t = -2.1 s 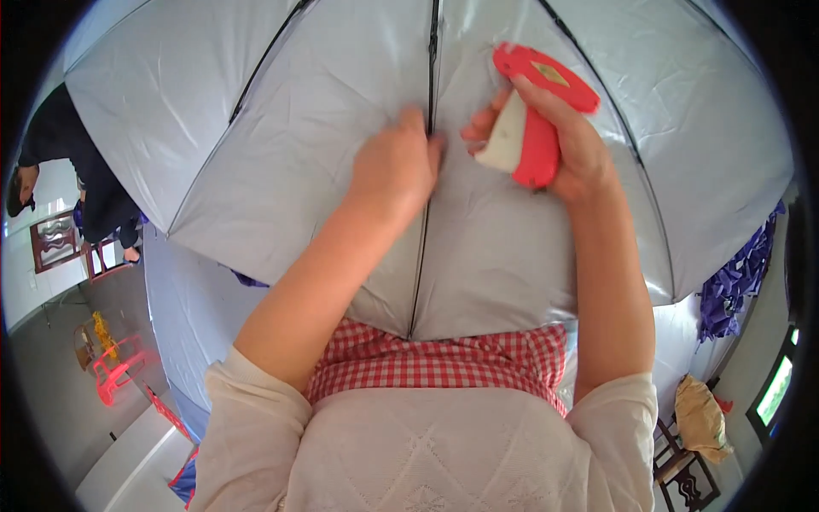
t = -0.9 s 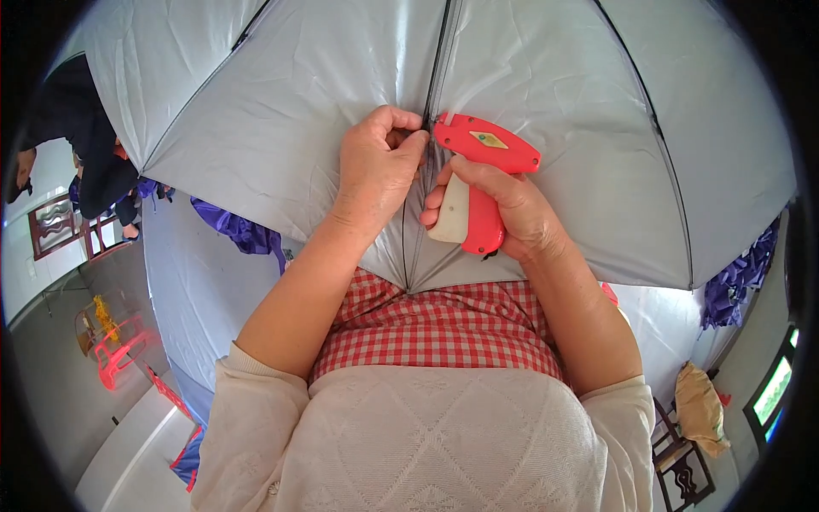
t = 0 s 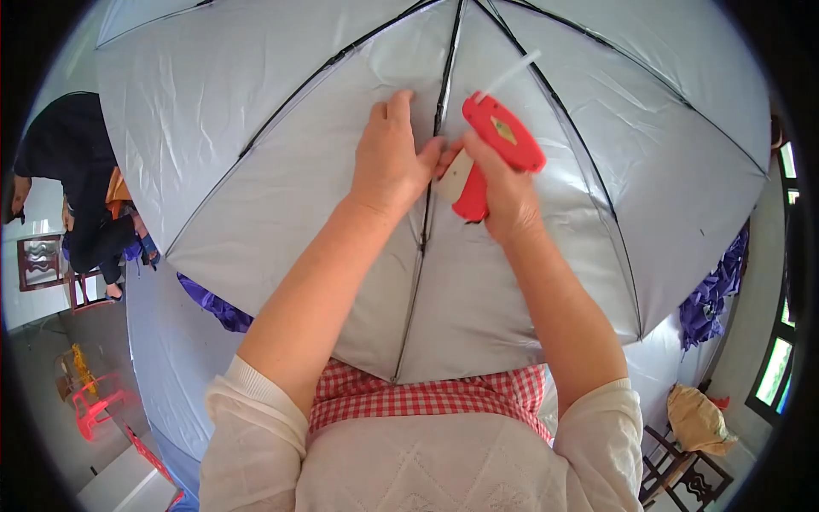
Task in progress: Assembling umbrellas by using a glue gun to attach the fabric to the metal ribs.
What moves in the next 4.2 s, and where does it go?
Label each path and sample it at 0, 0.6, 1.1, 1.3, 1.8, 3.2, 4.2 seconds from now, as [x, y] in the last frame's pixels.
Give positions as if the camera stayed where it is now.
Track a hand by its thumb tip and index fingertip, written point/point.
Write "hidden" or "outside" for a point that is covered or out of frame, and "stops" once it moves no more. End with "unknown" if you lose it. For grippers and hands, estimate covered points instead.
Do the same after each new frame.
red and white tagging (glue) gun: [491, 154] [481, 152] [481, 146] [480, 143] [440, 298] [451, 267] [480, 159]
purple umbrella with silver lining: [442, 128] [432, 141] [430, 149] [429, 155] [410, 184] [451, 170] [436, 133]
left hand: [432, 141]/[409, 103] [426, 147]/[424, 114] [428, 147]/[428, 116] [422, 150]/[420, 122] [395, 226]/[386, 224] [344, 218]/[328, 193] [423, 156]/[424, 120]
right hand: [468, 135]/[454, 146] [456, 143]/[450, 140] [461, 129]/[450, 142] [451, 133]/[447, 150] [430, 281]/[419, 288] [435, 249]/[421, 260] [459, 143]/[450, 149]

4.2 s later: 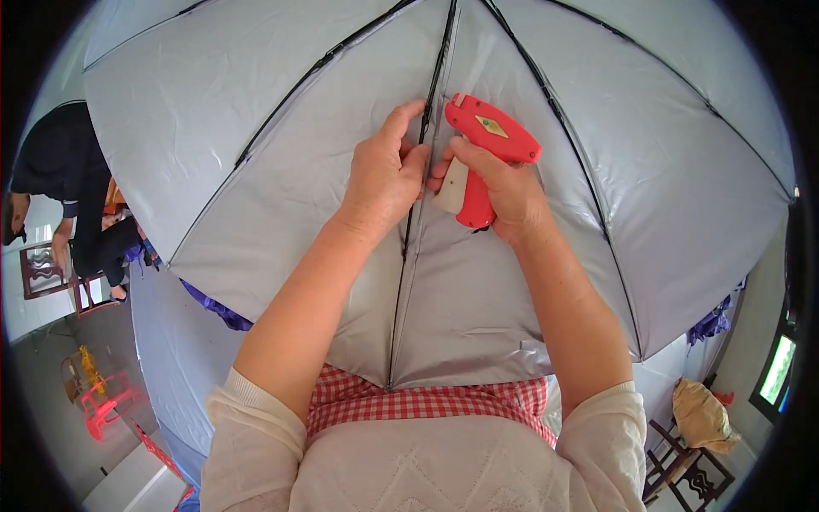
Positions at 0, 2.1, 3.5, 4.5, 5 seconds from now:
red and white tagging (glue) gun: [482, 156] [448, 287] [461, 271] [678, 384] hidden
purple umbrella with silver lining: [435, 128] [407, 194] [446, 148] [437, 170] [431, 19]
left hand: [422, 153]/[423, 114] [396, 239]/[387, 232] [333, 224]/[317, 195] [400, 243]/[390, 194] [435, 298]/[430, 254]
right hand: [459, 139]/[451, 145] [429, 275]/[418, 283] [441, 255]/[425, 271] [684, 382]/[672, 364] [550, 360]/[560, 356]

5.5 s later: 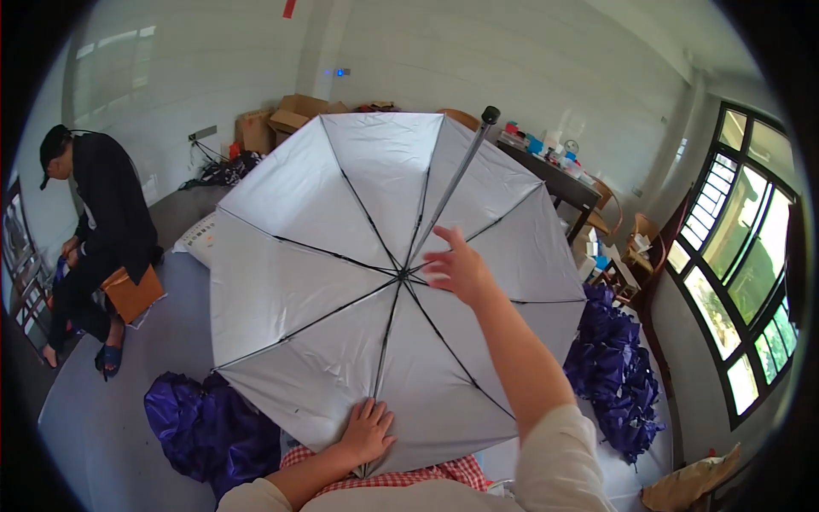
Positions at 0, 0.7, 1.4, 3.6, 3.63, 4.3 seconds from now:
purple umbrella with silver lining: [402, 279] [660, 191] [650, 274] hidden hidden hidden
purple umbrella with crinkled silver lining: hidden hidden hidden [235, 433] [234, 433] [212, 384]
left hand: [392, 438]/[390, 414] [442, 443]/[458, 443] [443, 458]/[456, 452] [248, 442]/[229, 423] [248, 452]/[229, 432] [210, 321]/[208, 310]
right hand: [456, 233]/[434, 243] [626, 213]/[608, 206] [621, 266]/[601, 273] [531, 380]/[512, 375] [529, 380]/[510, 375] [407, 376]/[396, 374]

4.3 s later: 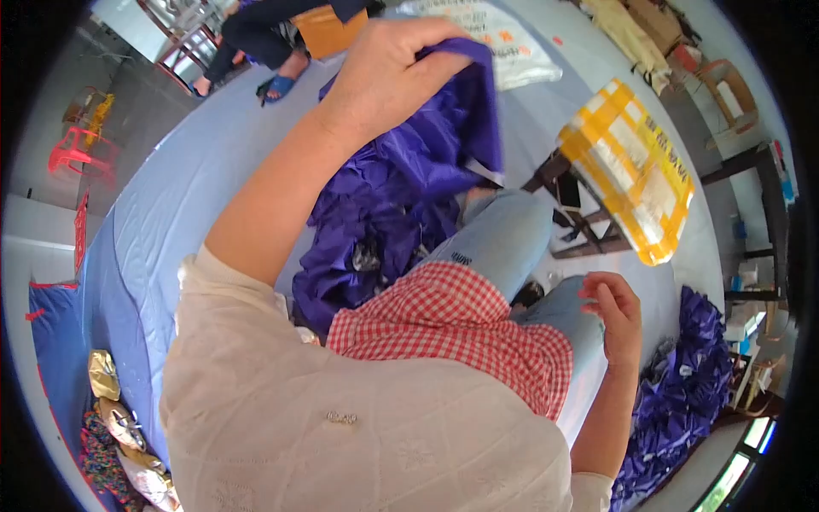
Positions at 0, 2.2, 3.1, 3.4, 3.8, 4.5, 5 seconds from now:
purple umbrella with crinkled silver lining: [416, 141] hidden [764, 354] hidden hidden hidden hidden
left hand: [466, 61]/[469, 48] [680, 319]/[670, 306] [631, 431]/[595, 444] [622, 444]/[599, 438] [613, 419]/[629, 401] unknown
right hand: [609, 285]/[600, 272] [733, 320]/[729, 313] [752, 320]/[743, 319] unknown

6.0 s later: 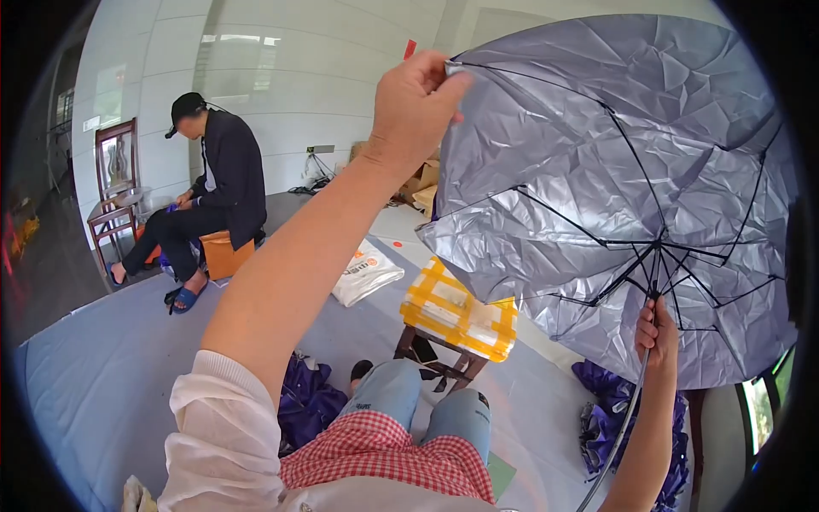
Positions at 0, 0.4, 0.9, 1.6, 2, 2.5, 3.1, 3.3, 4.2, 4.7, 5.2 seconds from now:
purple umbrella with crinkled silver lining: [627, 211] [573, 205] [548, 258] [512, 247] [524, 276] [529, 305] [557, 294] [551, 294] [538, 291] [509, 332] [496, 347]
left hand: [473, 86]/[463, 74] [398, 45]/[358, 52] [367, 203]/[351, 180] [344, 128]/[322, 137] [381, 212]/[372, 194] [376, 211]/[379, 214] [436, 250]/[433, 231] [397, 225]/[394, 214] [514, 306]/[491, 299] [514, 292]/[498, 315] [491, 311]/[485, 332]
right hand: [662, 296]/[651, 303] [615, 331]/[603, 347] [625, 327]/[611, 333] [582, 353]/[578, 366] [591, 341]/[584, 352] [604, 333]/[598, 344] [585, 350]/[579, 361] [585, 354]/[578, 364] [548, 350]/[538, 361] [508, 401]/[504, 415] [496, 408]/[490, 417]

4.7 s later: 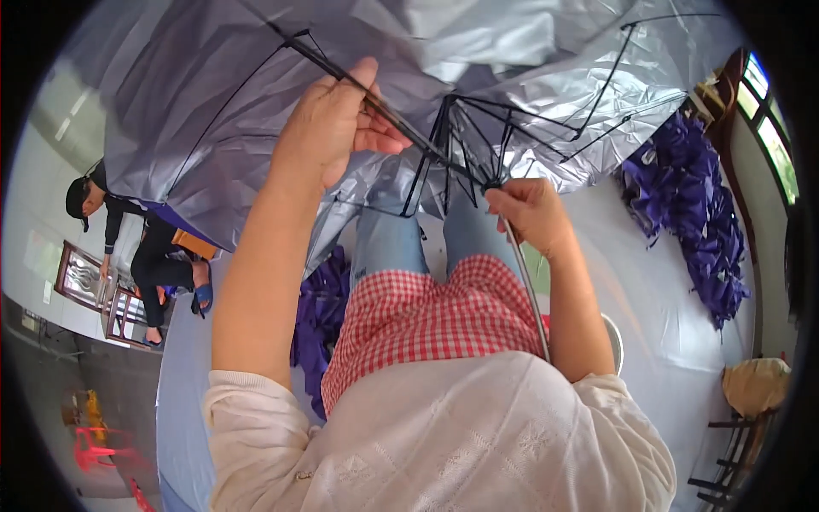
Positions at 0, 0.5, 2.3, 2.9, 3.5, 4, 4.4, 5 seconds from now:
purple umbrella with crinkled silver lining: [422, 109] [435, 134] [389, 160] [375, 146] [386, 150] [389, 160] [391, 160] [425, 8]
left hand: [371, 57]/[382, 97] [386, 98]/[401, 126] [393, 113]/[400, 135] [365, 141]/[380, 159] [379, 127]/[387, 153] [354, 139]/[369, 159] [376, 135]/[388, 158] [505, 234]/[530, 246]
right hand: [490, 194]/[496, 214] [489, 206]/[489, 221] [418, 122]/[424, 138] [425, 131]/[433, 156] [427, 127]/[428, 156] [466, 114]/[457, 141] [466, 209]/[457, 239] [506, 22]/[484, 38]

